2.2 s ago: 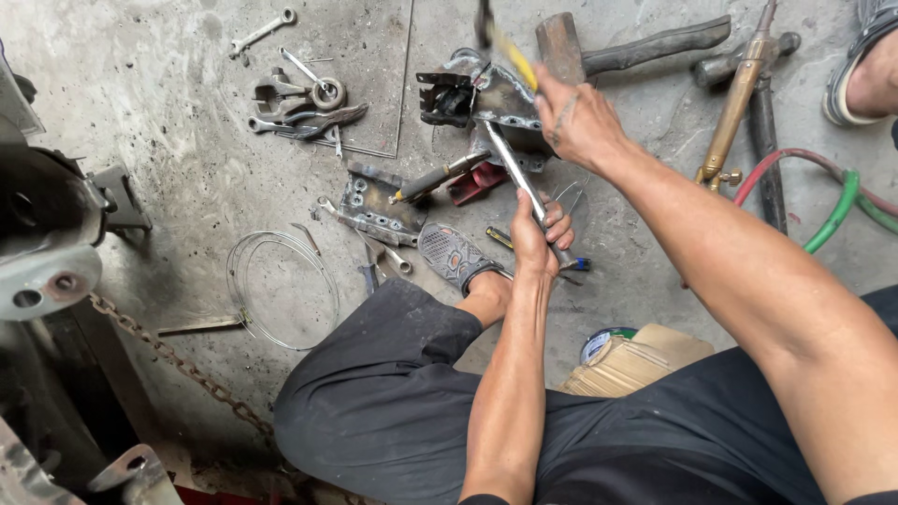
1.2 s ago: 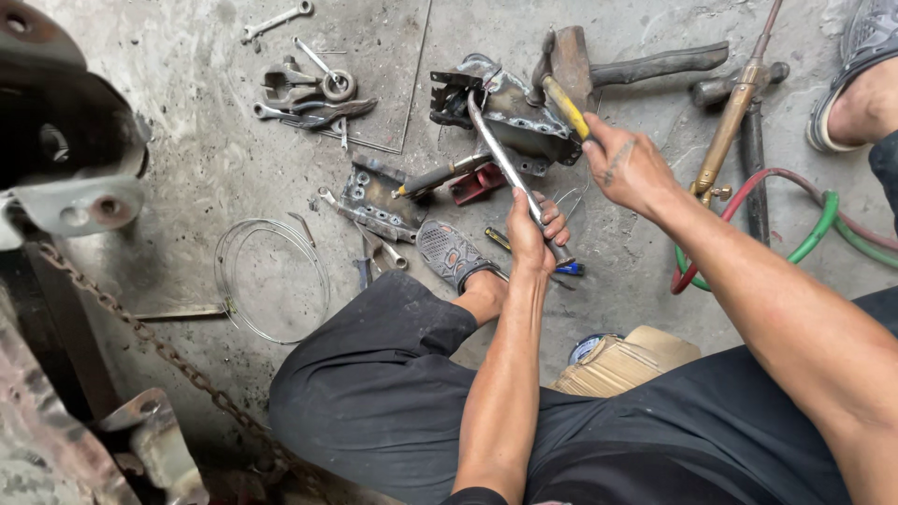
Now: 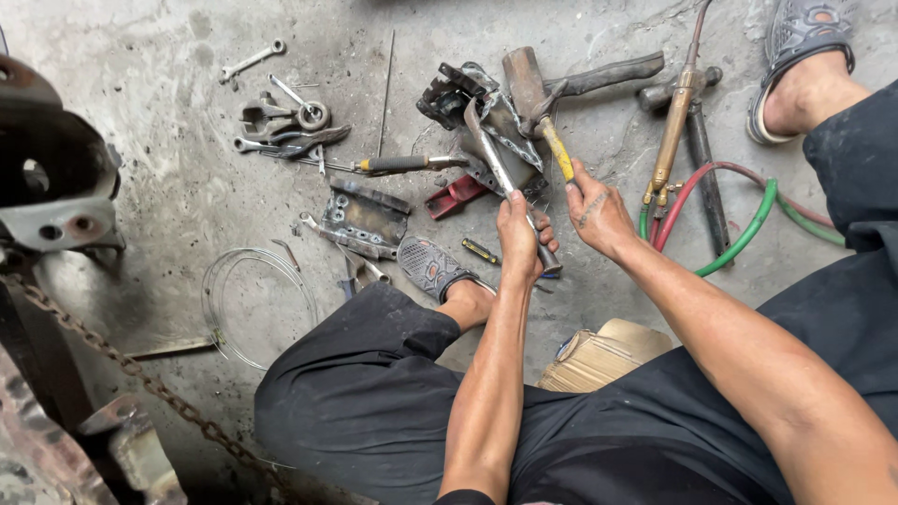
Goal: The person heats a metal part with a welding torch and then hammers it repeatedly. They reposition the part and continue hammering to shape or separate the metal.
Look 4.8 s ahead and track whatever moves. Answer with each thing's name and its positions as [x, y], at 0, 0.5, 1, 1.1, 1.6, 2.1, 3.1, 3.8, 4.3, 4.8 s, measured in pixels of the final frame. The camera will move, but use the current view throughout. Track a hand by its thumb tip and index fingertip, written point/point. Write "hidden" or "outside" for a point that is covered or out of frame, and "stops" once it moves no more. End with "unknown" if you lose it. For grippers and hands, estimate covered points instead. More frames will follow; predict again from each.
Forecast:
yellow-handled hammer: [553, 140] [617, 125] [589, 168] [571, 167] [595, 171] [619, 157] [571, 119] [588, 126] [572, 169] [565, 167]
long steel chisel: [501, 174] [567, 163] [560, 174] [545, 174] [556, 169] [551, 182] [526, 204] [561, 183] [584, 175] [576, 185]
welded metal bracket: [485, 129] [561, 108] [529, 134] [514, 143] stops
locking pliers: [404, 164] [469, 130] [440, 142] [424, 145] [434, 156] stops
left hand: [514, 191]/[530, 206] [573, 179]/[582, 195] [580, 204]/[581, 218] [572, 204]/[573, 216] [576, 194]/[581, 207] [568, 204]/[572, 215] [539, 216]/[545, 228] [575, 197]/[592, 204] [587, 179]/[613, 186] [581, 190]/[604, 202]
right hand: [573, 188]/[580, 157] [621, 162]/[624, 134] [605, 221]/[609, 185] [589, 218]/[593, 182] [616, 227]/[619, 187] [639, 205]/[644, 170] [599, 161]/[595, 130] [626, 176]/[624, 137] [629, 206]/[613, 170] [620, 201]/[591, 165]

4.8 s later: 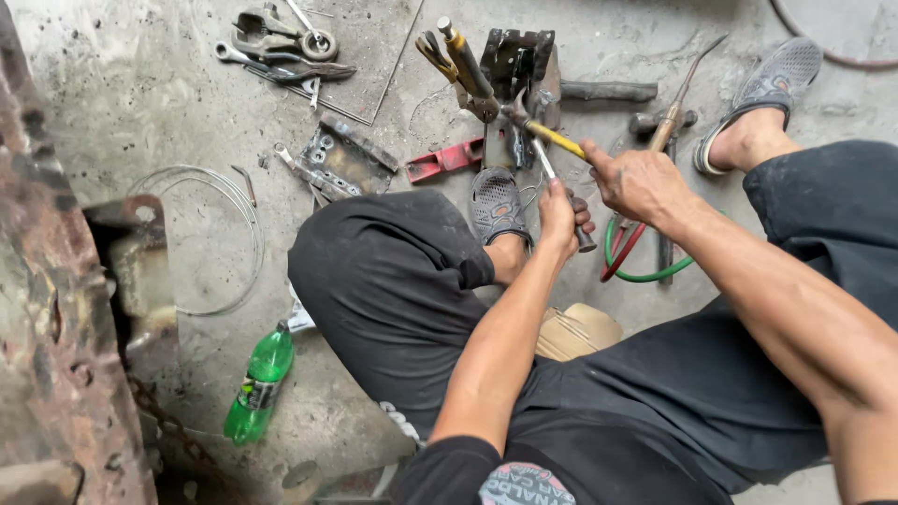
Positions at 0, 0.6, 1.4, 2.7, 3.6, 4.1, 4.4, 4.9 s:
yellow-handled hammer: [553, 136] [486, 159] [526, 147] [454, 148] [439, 150] [505, 160] [493, 142] [505, 143]
long steel chisel: [549, 168] [541, 151] [549, 169] [534, 151] [540, 148] [534, 152] [529, 141] [531, 141]
left hand: [552, 175]/[569, 190] [556, 180]/[579, 188] [552, 176]/[575, 188] [551, 178]/[567, 178] [557, 182]/[548, 178] [540, 181]/[563, 185] [543, 185]/[561, 194] [540, 171]/[559, 180]
right hand: [592, 177]/[575, 140] [560, 207]/[537, 159] [576, 202]/[552, 148] [529, 214]/[508, 171] [530, 215]/[509, 172] [558, 212]/[539, 175] [570, 197]/[541, 152] [565, 198]/[542, 159]

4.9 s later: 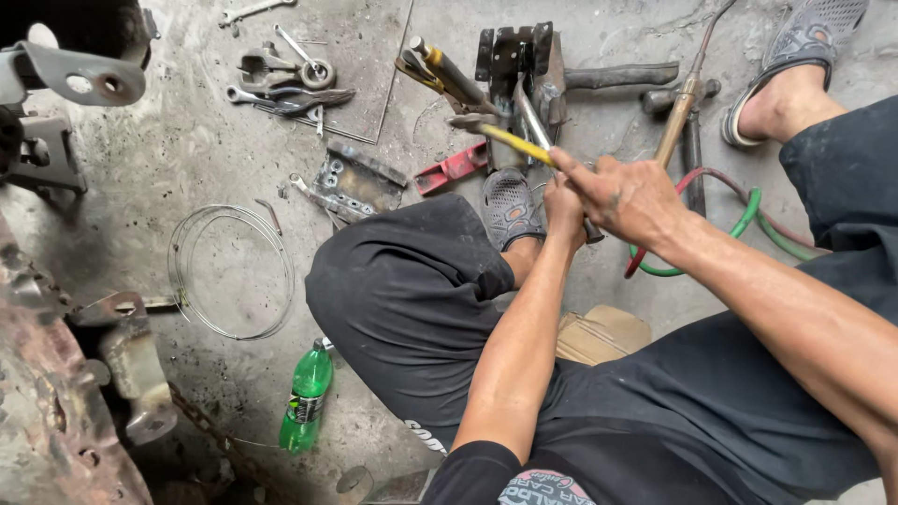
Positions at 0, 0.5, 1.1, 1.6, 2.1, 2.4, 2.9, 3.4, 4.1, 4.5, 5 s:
yellow-handled hammer: [512, 140] [566, 117] [598, 164] [579, 226] stops
long steel chisel: [540, 133] [545, 158] [554, 177] [550, 222] [565, 198] [568, 219] stops
welded metal bracket: [515, 87] [515, 87] [515, 87] [515, 87] [515, 87] [515, 87] [515, 87] [506, 84] [506, 107] [499, 120] [510, 104]
locking pliers: [446, 80] [446, 80] [446, 80] [446, 80] [446, 80] [446, 80] [399, 110] [424, 77] [446, 98] [439, 93] [466, 47]
brass welding torch: [676, 119] [676, 119] [676, 119] [676, 119] [676, 119] [676, 119] [682, 140] [682, 139] [676, 100] [770, 118] [750, 97]
left hand: [556, 160]/[577, 166] [560, 173]/[573, 183] [560, 202]/[544, 199] [538, 234]/[527, 224] [531, 230]/[529, 223] [437, 149]/[431, 151] [384, 112]/[394, 123] [439, 86]/[405, 88] [475, 102]/[438, 89] [459, 139]/[424, 126] [476, 27]/[454, 9]
right hand: [582, 189]/[553, 152] [614, 174]/[607, 138] [596, 197]/[593, 172] [537, 255]/[532, 252] outside outside [652, 182]/[671, 165] [650, 185]/[684, 164] [655, 131]/[650, 135] [769, 108]/[729, 115] [768, 118]/[711, 107]

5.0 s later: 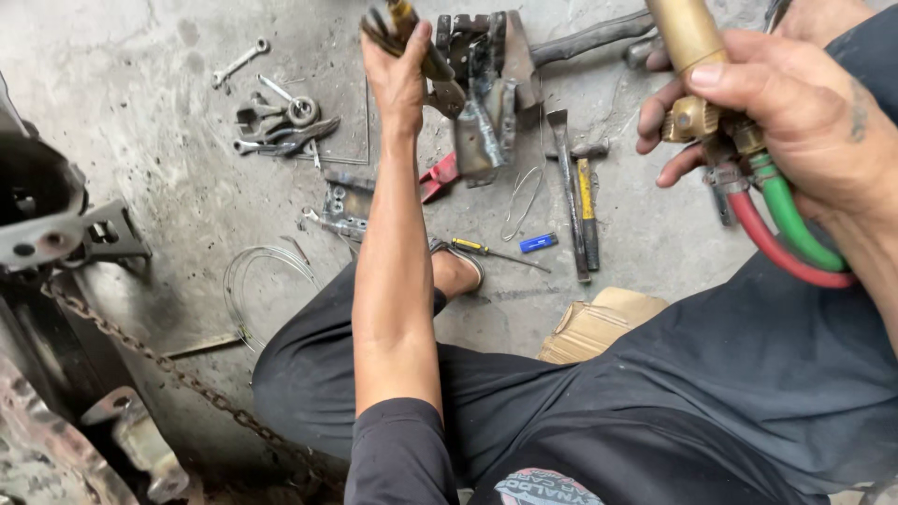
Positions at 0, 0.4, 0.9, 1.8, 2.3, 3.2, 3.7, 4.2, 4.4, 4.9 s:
welded metal bracket: [480, 95] [469, 93] [457, 101] stops
brass welding torch: [695, 49] [725, 21] [757, 55] [664, 13] [585, 90] [577, 145] [560, 146] [558, 152] [553, 161] [567, 138]
blue lighter: [537, 243] [537, 243] [537, 243] [553, 143] [580, 245] [286, 138] [256, 158] [292, 162] [271, 157] [422, 156]
left hand: [425, 29]/[401, 16] [430, 35]/[400, 16] [426, 115]/[421, 121] [578, 130]/[574, 127] [616, 180]/[619, 175] [280, 96]/[296, 68] [240, 104]/[303, 85] [289, 107]/[340, 110] [263, 107]/[327, 109] [446, 123]/[458, 128]
right hand: [706, 76]/[657, 68] [726, 113]/[670, 63] [677, 98]/[659, 43] [668, 134]/outside [644, 215]/[635, 112] [689, 233]/[651, 157] [678, 233]/[636, 161] [670, 241]/[628, 166] [673, 248]/[628, 175] [676, 240]/[647, 162]

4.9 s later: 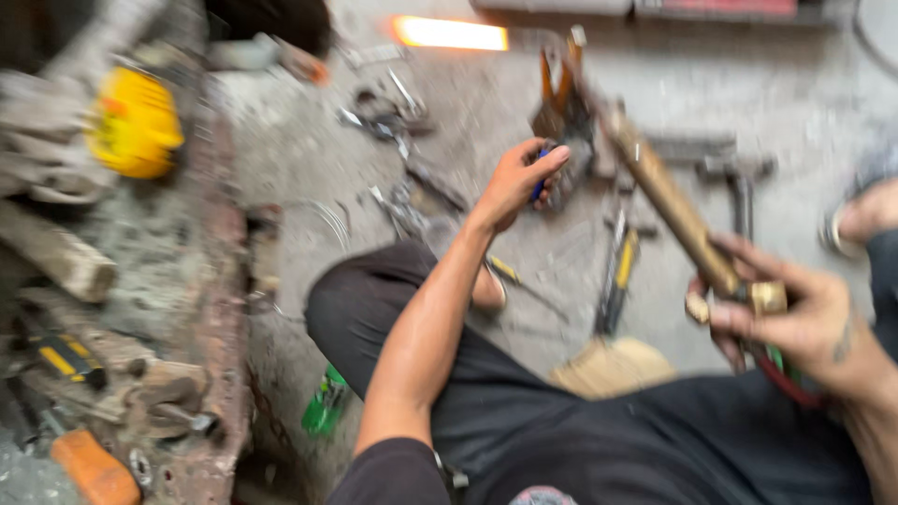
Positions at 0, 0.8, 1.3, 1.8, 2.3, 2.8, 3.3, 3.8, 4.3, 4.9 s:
brass welding torch: [668, 196] [833, 146] [799, 95] [824, 72] [671, 157] [631, 154] stops
blue lighter: [542, 168] [591, 302] stops
bent filler wire: [568, 252] [570, 254] [572, 216] [569, 194] [558, 213] [549, 189] stops
left hand: [557, 157]/[561, 167] [556, 260]/[550, 257] [533, 224]/[534, 223] [562, 204]/[568, 210] [566, 230]/[569, 241] [557, 207]/[568, 221] [547, 208]/[563, 214] [549, 203]/[564, 213] [547, 201]/[562, 209] [540, 200]/[556, 207]
right hand: [726, 314]/[719, 245] [836, 244]/[830, 195] [802, 193]/[791, 148] [840, 145]/[852, 83] [697, 204]/[694, 166] [656, 196]/[642, 161] [654, 196]/[640, 161] [659, 209]/[645, 166] [670, 210]/[642, 169] [669, 208]/[640, 169]

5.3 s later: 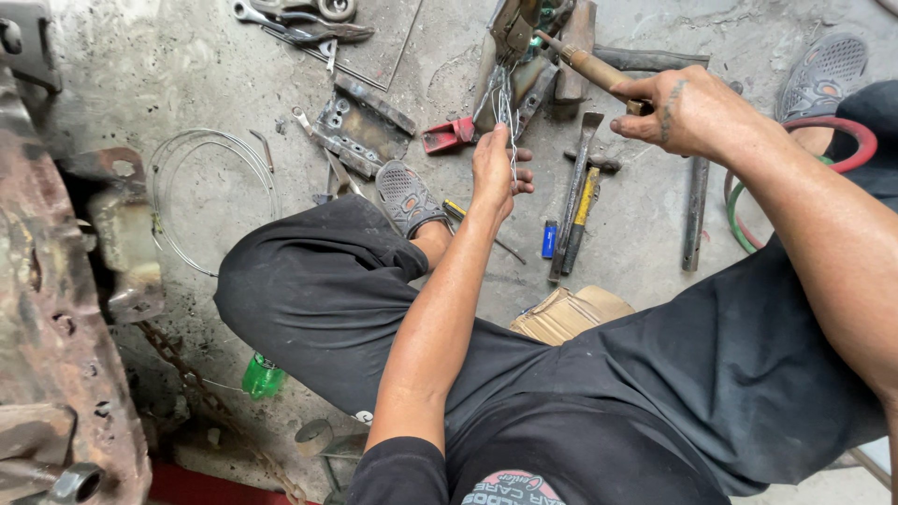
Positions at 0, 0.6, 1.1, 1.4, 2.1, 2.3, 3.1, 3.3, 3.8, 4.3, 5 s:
right hand: [618, 130]/[622, 86] [631, 123]/[620, 90] [634, 121]/[622, 85] [635, 122]/[623, 86] [638, 129]/[612, 84] [645, 131]/[619, 89] [647, 131]/[623, 92] [648, 130]/[626, 92] [642, 132]/[627, 98] [625, 121]/[617, 86] [626, 120]/[615, 86]

